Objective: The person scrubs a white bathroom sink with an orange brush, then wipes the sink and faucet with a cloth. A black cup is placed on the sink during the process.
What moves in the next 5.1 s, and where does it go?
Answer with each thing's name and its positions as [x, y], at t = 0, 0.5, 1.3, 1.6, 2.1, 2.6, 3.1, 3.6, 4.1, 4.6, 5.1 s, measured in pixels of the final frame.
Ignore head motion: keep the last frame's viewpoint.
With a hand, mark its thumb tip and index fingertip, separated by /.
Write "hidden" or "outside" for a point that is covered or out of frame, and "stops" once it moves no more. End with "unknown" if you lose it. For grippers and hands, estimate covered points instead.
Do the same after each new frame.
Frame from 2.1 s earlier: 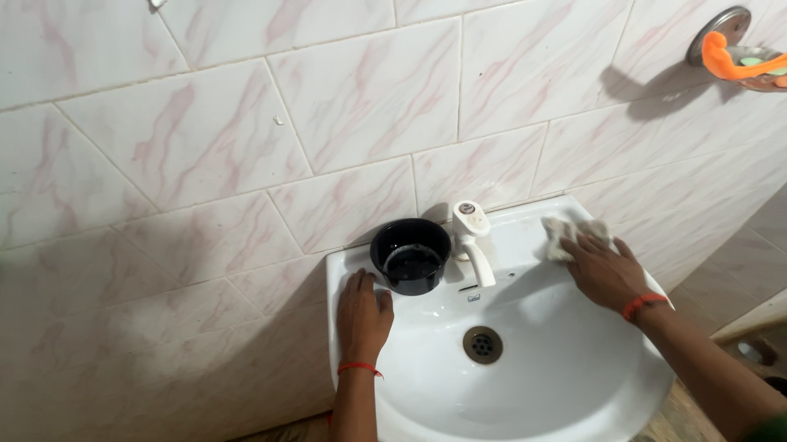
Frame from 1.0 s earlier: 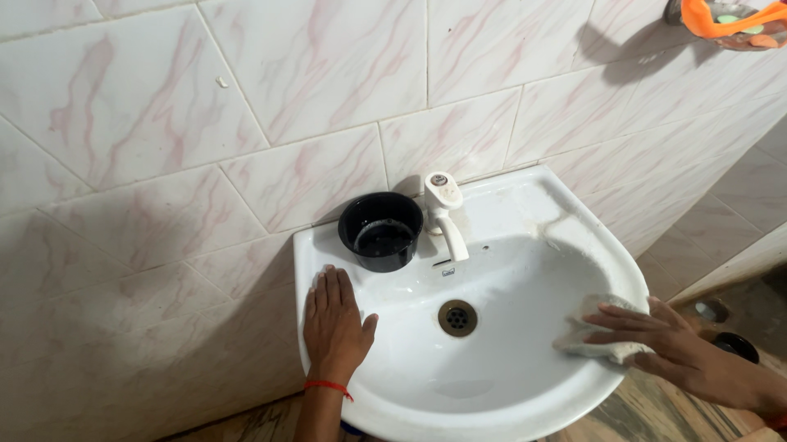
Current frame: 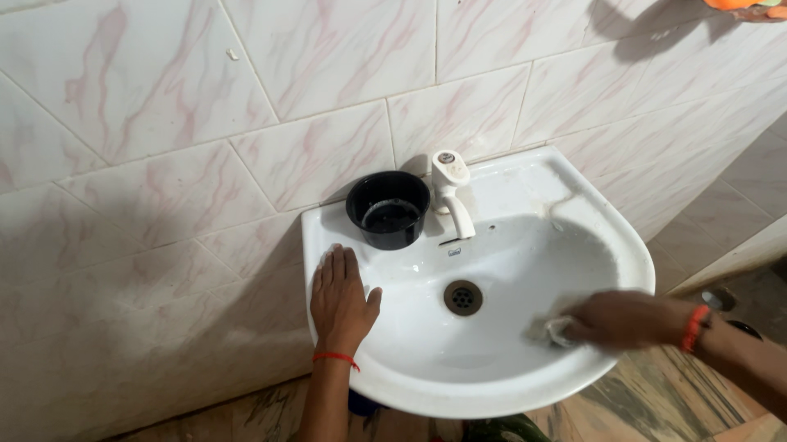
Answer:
off-white cleaning cloth: [553, 329] [564, 277] [554, 286] [538, 343] [528, 344] [474, 347] [481, 346] [500, 360] [559, 283] [570, 274] [567, 299]
right hand: [570, 332]/[578, 343] [572, 314]/[554, 304] [559, 321]/[547, 304] [548, 348]/[537, 333] [537, 349]/[523, 335] [502, 371]/[484, 349] [510, 374]/[493, 352] [545, 409]/[501, 367] [548, 258]/[560, 265] [549, 274]/[552, 265] [546, 281]/[542, 268]

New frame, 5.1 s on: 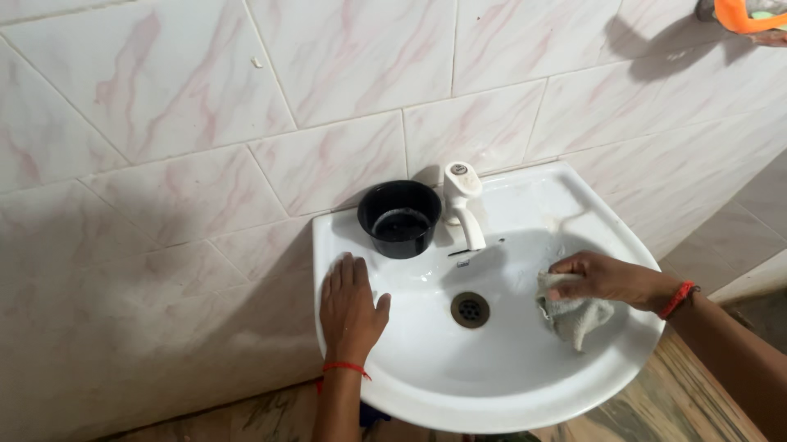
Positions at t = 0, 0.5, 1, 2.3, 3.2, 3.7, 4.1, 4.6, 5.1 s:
off-white cleaning cloth: [573, 309] [576, 304] [549, 289] [479, 379] [534, 297] [549, 357] [543, 289] [533, 342] [552, 315]
right hand: [552, 290]/[548, 277] [538, 269]/[545, 275] [538, 257]/[542, 262] [474, 405]/[444, 367] [535, 344]/[530, 305] [545, 341]/[522, 347] [566, 322]/[559, 324] [519, 385]/[499, 366] [525, 371]/[516, 347]

